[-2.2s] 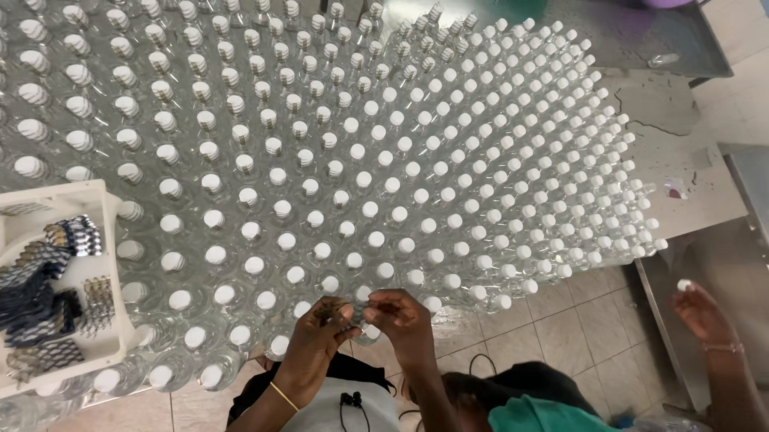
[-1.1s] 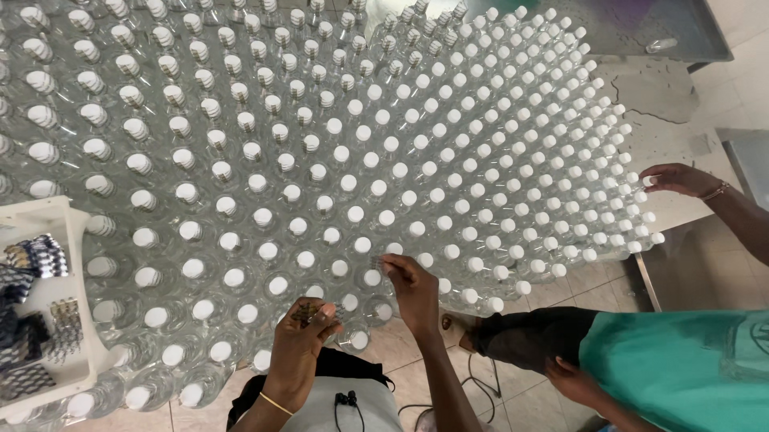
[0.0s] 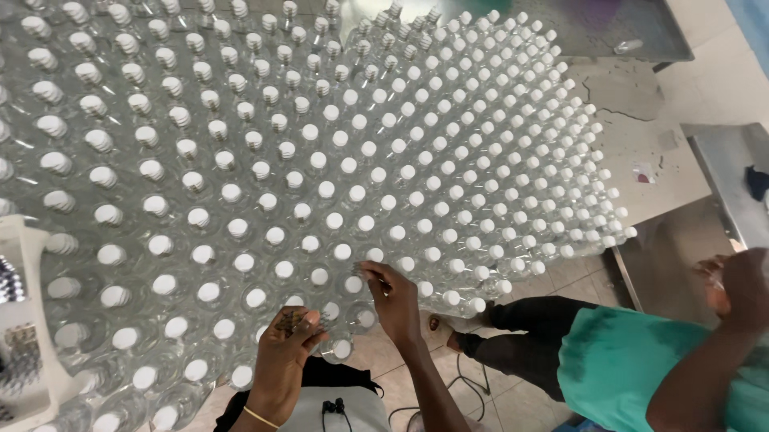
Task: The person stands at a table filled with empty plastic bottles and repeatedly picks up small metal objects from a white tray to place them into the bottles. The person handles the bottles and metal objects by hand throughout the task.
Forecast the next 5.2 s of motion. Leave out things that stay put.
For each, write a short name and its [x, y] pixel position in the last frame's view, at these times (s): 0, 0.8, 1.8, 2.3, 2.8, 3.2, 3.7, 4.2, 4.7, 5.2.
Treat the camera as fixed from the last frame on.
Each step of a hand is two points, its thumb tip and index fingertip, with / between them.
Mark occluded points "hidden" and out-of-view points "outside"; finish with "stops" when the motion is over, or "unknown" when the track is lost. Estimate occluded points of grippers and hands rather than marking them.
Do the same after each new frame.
bunch of patterned foil cap seals: [294, 322] [295, 323] [338, 307] [339, 301] [297, 319] [300, 322] [296, 332] [291, 336] [291, 335] [298, 332]
patterned foil cap seal: [361, 270] [358, 271] [351, 288] [353, 284] [320, 277] stops
patterned foil cap seal: hidden hidden hidden hidden hidden [318, 305] [347, 257] [345, 240] [341, 253] [341, 251]
left hand: [311, 315]/[308, 316] [312, 316]/[308, 321] [365, 316]/[340, 279] [361, 312]/[343, 276] [308, 313]/[299, 313] [314, 305]/[309, 312] [285, 312]/[302, 307] [282, 316]/[295, 314] [281, 315]/[294, 314] [289, 311]/[303, 308]
right hand: [367, 275]/[361, 264] [369, 277]/[360, 263] [366, 287]/[353, 274] [358, 293]/[349, 276] [356, 294]/[346, 271] [311, 320]/[314, 290] [354, 261]/[361, 250] [350, 246]/[348, 230] [347, 253]/[348, 237] [343, 262]/[343, 243]

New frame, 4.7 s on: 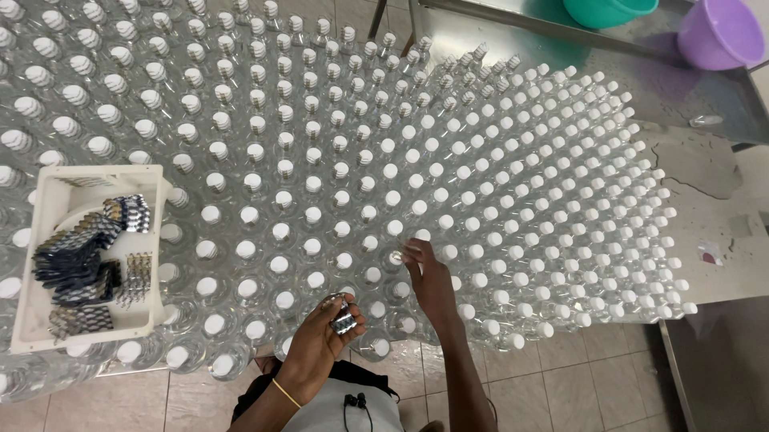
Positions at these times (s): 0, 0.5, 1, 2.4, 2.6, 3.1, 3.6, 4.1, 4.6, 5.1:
bunch of patterned foil cap seals: [342, 319] [349, 318] [351, 309] [334, 291] [325, 293] stops
patterned foil cap seal: hidden hidden hidden [409, 208] [412, 202] [418, 192] [416, 198] [380, 215] stops
left hand: [338, 299]/[349, 301] [345, 297]/[356, 298] [350, 290]/[362, 297] [341, 283]/[346, 282] [332, 283]/[335, 283] [337, 282]/[338, 282] [334, 279]/[338, 283] [328, 283]/[340, 269] [335, 279]/[341, 274] [346, 285]/[339, 284]
right hand: [404, 258]/[407, 244] [398, 265]/[401, 249] [391, 265]/[398, 243] [405, 216]/[405, 208] [403, 214]/[401, 207] [404, 212]/[400, 208] [401, 232]/[399, 221] [394, 237]/[392, 212] [347, 282]/[354, 269] [350, 282]/[356, 269]

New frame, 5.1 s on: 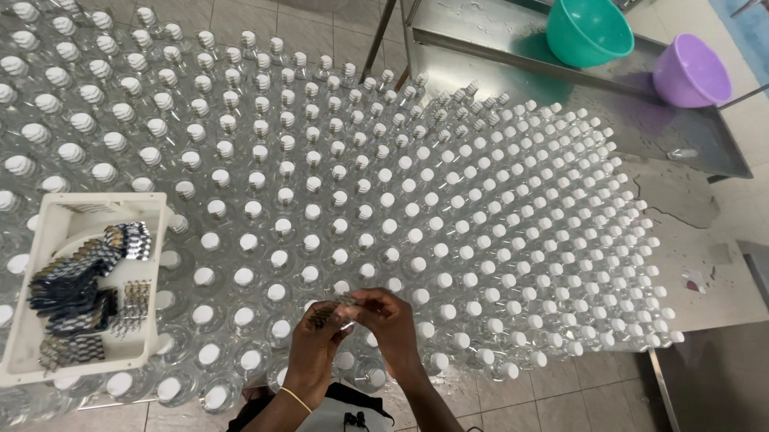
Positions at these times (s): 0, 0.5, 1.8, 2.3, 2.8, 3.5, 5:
bunch of patterned foil cap seals: [324, 316] [315, 321] [315, 326] [321, 321] [334, 325] [305, 333] [322, 326]
patterned foil cap seal: [348, 301] [397, 214] [392, 225] stops
patterned foil cap seal: hidden hidden hidden hidden [359, 293] [391, 186] [396, 190]
left hand: [343, 313]/[336, 311] [330, 314]/[326, 311] [325, 314]/[321, 315] [331, 308]/[328, 310] [345, 316]/[344, 313] [314, 324]/[310, 320] [332, 314]/[329, 314]
right hand: [348, 311]/[354, 297] [402, 213]/[402, 204] [390, 233]/[397, 233] [369, 288]/[370, 276] [370, 296]/[374, 283] [399, 186]/[395, 183] [399, 186]/[405, 177]

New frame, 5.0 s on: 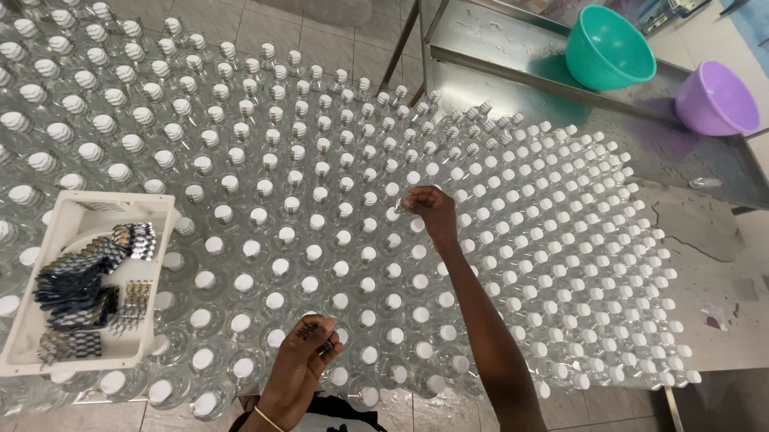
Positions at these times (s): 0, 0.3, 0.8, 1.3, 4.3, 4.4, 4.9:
bunch of patterned foil cap seals: [316, 338] [311, 344] [310, 344] [309, 343] [199, 424] outside [90, 389]
white plastic tray of seals: [91, 281] [91, 281] [91, 281] [91, 281] [91, 281] [91, 281] [111, 261]
left hand: [326, 327]/[323, 327] [320, 332]/[316, 332] [321, 333]/[319, 331] [321, 331]/[314, 329] [180, 400]/[187, 396] [167, 403]/[176, 402] [79, 363]/[93, 351]
right hand: [403, 202]/[410, 192] [400, 195]/[403, 187] [399, 206]/[399, 197] [390, 219]/[390, 203] [400, 193]/[401, 190] [398, 195]/[402, 193] [396, 202]/[400, 188]

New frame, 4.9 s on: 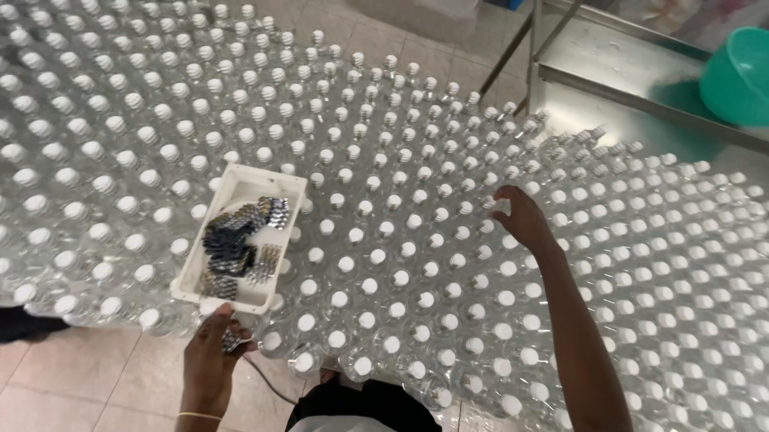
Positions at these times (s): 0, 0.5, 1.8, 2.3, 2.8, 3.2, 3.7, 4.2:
bunch of patterned foil cap seals: [229, 340] outside outside outside outside outside outside [488, 420]
white plastic tray of seals: [243, 238] [123, 323] [429, 263] stops
patterned foil cap seal: hidden hidden hidden hidden hidden [538, 423] [540, 416] [546, 386]
left hand: [225, 317]/[232, 309] [118, 411]/[130, 407] outside/[351, 406] outside outside [529, 425]/[524, 416] [542, 429]/[533, 415] [498, 409]/[496, 396]
right hand: [489, 211]/[495, 199] [501, 267]/[498, 251] outside/[505, 427] outside outside/[504, 427] outside/[540, 414] [543, 418]/[540, 394] [552, 388]/[545, 372]

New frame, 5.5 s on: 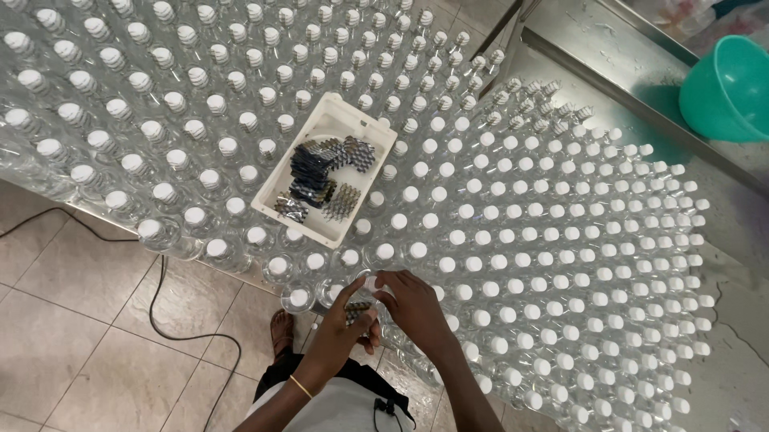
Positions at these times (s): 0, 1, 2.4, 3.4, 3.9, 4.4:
bunch of patterned foil cap seals: [356, 313] [329, 320] [344, 331] [338, 327] [346, 332] [352, 327]
left hand: [372, 312]/[368, 279] [344, 312]/[346, 309] [366, 327]/[368, 308] [361, 321]/[363, 304] [365, 327]/[371, 308] [372, 325]/[371, 312]
right hand: [377, 292]/[380, 289] [385, 317]/[390, 306] [386, 314]/[378, 307] [379, 309]/[377, 302] [383, 317]/[383, 308] [384, 320]/[377, 310]

